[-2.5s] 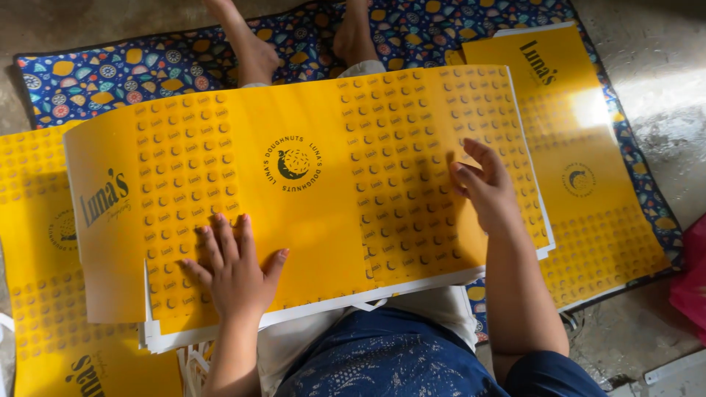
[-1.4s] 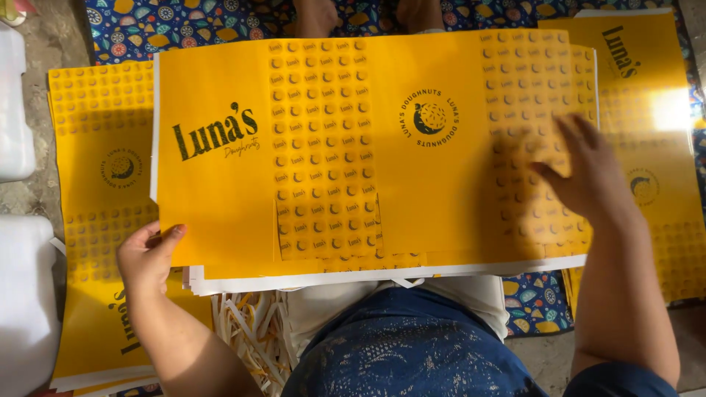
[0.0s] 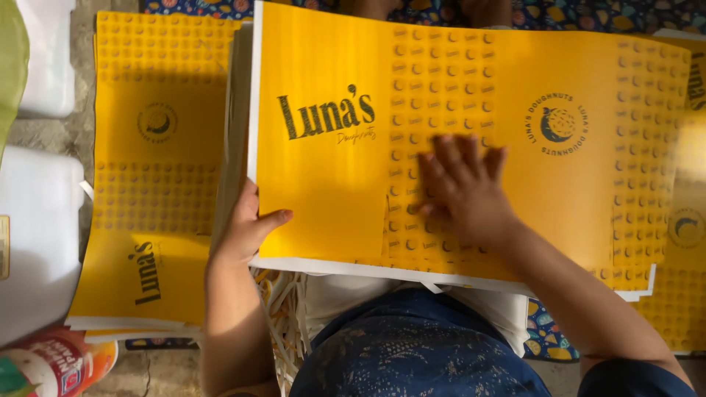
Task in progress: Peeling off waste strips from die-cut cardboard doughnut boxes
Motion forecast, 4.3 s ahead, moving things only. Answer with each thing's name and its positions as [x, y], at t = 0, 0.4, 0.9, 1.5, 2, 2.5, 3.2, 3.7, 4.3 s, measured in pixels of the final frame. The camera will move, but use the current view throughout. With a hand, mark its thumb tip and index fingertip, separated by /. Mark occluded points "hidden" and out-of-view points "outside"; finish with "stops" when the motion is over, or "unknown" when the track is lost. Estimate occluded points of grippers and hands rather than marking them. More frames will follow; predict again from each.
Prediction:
yellow die-cut doughnut box sheet: [474, 149] [468, 140] [472, 150] [479, 157] [453, 156] [466, 148] [469, 157] [479, 151] [468, 144]
left hand: [293, 214]/[276, 168] [292, 214]/[271, 171] [301, 216]/[288, 194] [296, 227]/[290, 219] [285, 234]/[281, 232] [266, 218]/[265, 197] [259, 204]/[260, 188] [254, 192]/[256, 194] [231, 175]/[228, 156]
right hand: [422, 211]/[423, 155] [346, 199]/[335, 163] [225, 165]/[241, 159] [271, 136]/[242, 89] [323, 13]/[346, 13] [343, 50]/[339, 1] [488, 187]/[485, 147] [627, 179]/[643, 160] [638, 195]/[672, 185]

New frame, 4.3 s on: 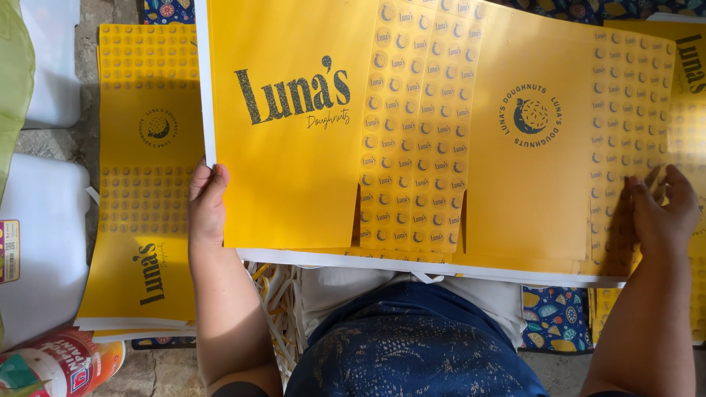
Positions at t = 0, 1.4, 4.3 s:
yellow die-cut doughnut box sheet: [452, 132] [413, 132] [375, 132]
left hand: [222, 169]/[220, 151] [164, 204]/[152, 171] unknown
right hand: [633, 179]/[670, 169] [641, 186]/[659, 186] [613, 198]/[619, 183]

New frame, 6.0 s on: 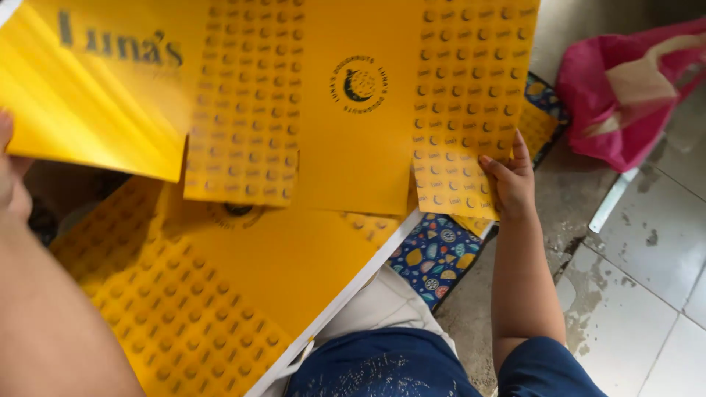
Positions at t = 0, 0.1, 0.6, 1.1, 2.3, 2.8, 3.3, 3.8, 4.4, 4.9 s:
yellow die-cut doughnut box sheet: [292, 94] [359, 51] outside [437, 17] [129, 175] stops
yellow die-cut doughnut box sheet: [204, 276] [204, 276] [204, 276] [204, 276] [204, 276] [72, 396] outside [106, 347] outside [94, 371]
left hand: [10, 112]/[5, 92] [98, 43]/[87, 13] outside [321, 30]/[305, 5] [6, 315]/outside [48, 340]/[2, 357] [43, 358]/outside [49, 358]/[19, 356] [4, 378]/outside [60, 354]/[43, 344]
right hand: [484, 159]/[507, 126] [514, 156]/[542, 127] [529, 152]/[560, 142] [495, 170]/[522, 167] [402, 86]/[400, 75] [214, 205]/[184, 190] [202, 200]/[175, 181] [109, 262]/[85, 236] [85, 256]/[47, 248] [91, 313]/[44, 298]

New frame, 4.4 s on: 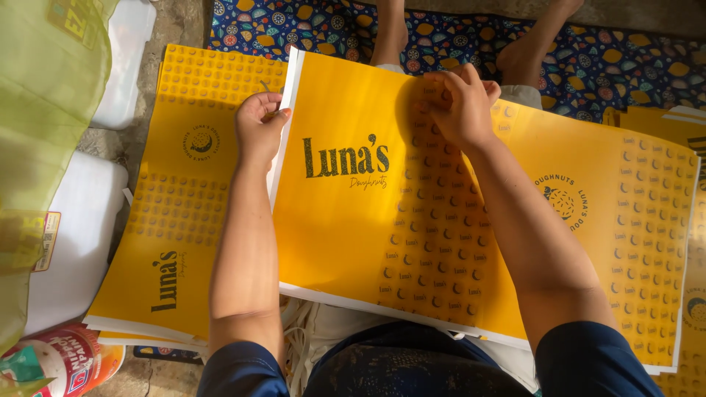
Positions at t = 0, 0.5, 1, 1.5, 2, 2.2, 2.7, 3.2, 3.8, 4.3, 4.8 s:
yellow die-cut doughnut box sheet: [485, 210] [511, 220] [515, 222] [518, 223] [515, 222] [517, 223] [516, 223] [516, 224] [519, 216] [512, 178] [517, 184]
long white cardboard waste strip: hidden [365, 322] [365, 322] [365, 322] hidden hidden hidden hidden [359, 322] [353, 285] [352, 287]
left hand: [288, 111]/[281, 96] [313, 133]/[311, 115] [297, 104]/[300, 105] [309, 177]/[305, 165] [334, 118]/[318, 93] [331, 116]/[311, 90] [324, 83]/[314, 69] [318, 77]/[313, 63] [304, 226]/[299, 198] [301, 220]/[295, 195] [287, 221]/[266, 202]
right hand: [426, 104]/[430, 76] [382, 140]/[380, 100] [332, 156]/[333, 119] [332, 159]/[334, 121] [343, 159]/[341, 121] [344, 158]/[341, 119] [342, 155]/[343, 119] [343, 153]/[343, 119] [345, 219]/[335, 173] [319, 227]/[319, 178] [318, 227]/[321, 179]

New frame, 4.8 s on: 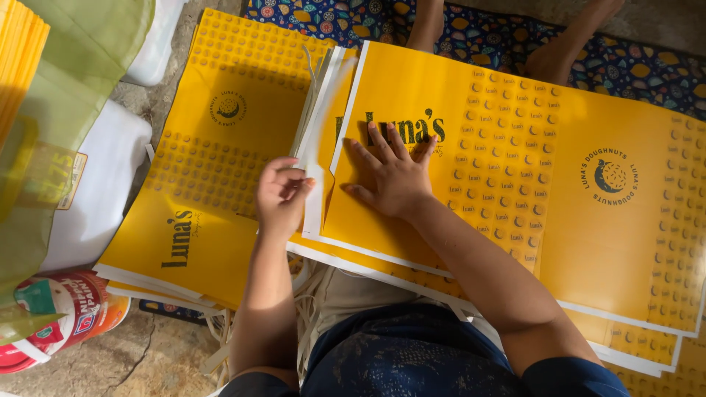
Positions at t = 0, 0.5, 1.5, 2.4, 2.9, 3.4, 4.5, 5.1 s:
yellow die-cut doughnut box sheet: [535, 179] [539, 182] [534, 181] [529, 175] [531, 175] [525, 175] [518, 171] [500, 169]
long white cardboard waste strip: [370, 253] [367, 255] [374, 249] [378, 220] [408, 196] [397, 219] [456, 202] [425, 185]
left hand: [313, 181]/[295, 160] [314, 235]/[309, 195] [385, 258]/[385, 252] [431, 271]/[434, 213] [461, 279]/[452, 196] [432, 239]/[441, 196] [458, 270]/[460, 209] [480, 277]/[483, 225]
right hand: [346, 187]/[352, 142] [352, 232]/[346, 197] [420, 270]/[425, 236] [451, 266]/[465, 242] [479, 262]/[479, 258] [480, 265]/[478, 266] [517, 272]/[525, 246] [549, 284]/[560, 244]

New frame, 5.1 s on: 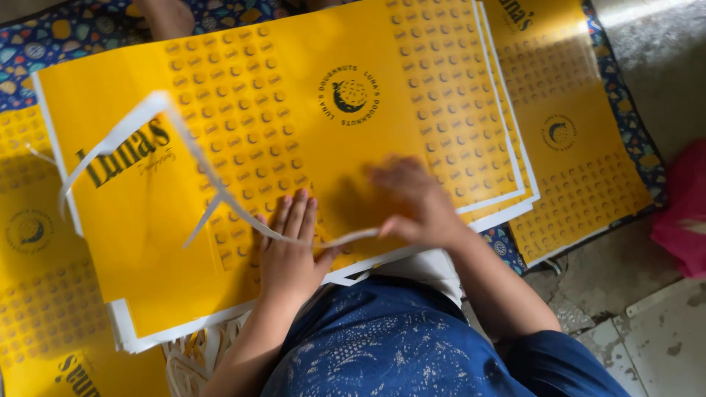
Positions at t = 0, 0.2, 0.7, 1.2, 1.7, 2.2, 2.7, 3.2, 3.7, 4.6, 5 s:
yellow die-cut doughnut box sheet: [292, 138] [277, 131] [277, 140] [207, 161] [205, 160] [203, 157] [203, 166] [205, 167] [206, 167] [206, 159] [199, 158]
long white cardboard waste strip: [232, 202] [213, 248] [221, 254] [177, 261] [231, 268] [220, 289] [214, 314] [204, 291] [226, 279] [272, 276] [258, 254]
left hand: [342, 246]/[313, 199] [332, 233]/[310, 197] [312, 256]/[318, 232] [258, 237]/[268, 210] [360, 221]/[339, 178] [362, 220]/[341, 177] [351, 215]/[342, 178] [337, 217]/[345, 191] [335, 218]/[343, 192] [354, 229]/[351, 188] [348, 233]/[342, 195]
right hand: [373, 234]/[372, 183] [473, 135]/[500, 120] [497, 126]/[503, 124] [431, 141]/[439, 128] [434, 153]/[438, 135] [441, 142]/[435, 129] [449, 147]/[450, 109] [352, 237]/[355, 231] [390, 210]/[371, 195] [481, 186]/[476, 183] [438, 142]/[448, 117]

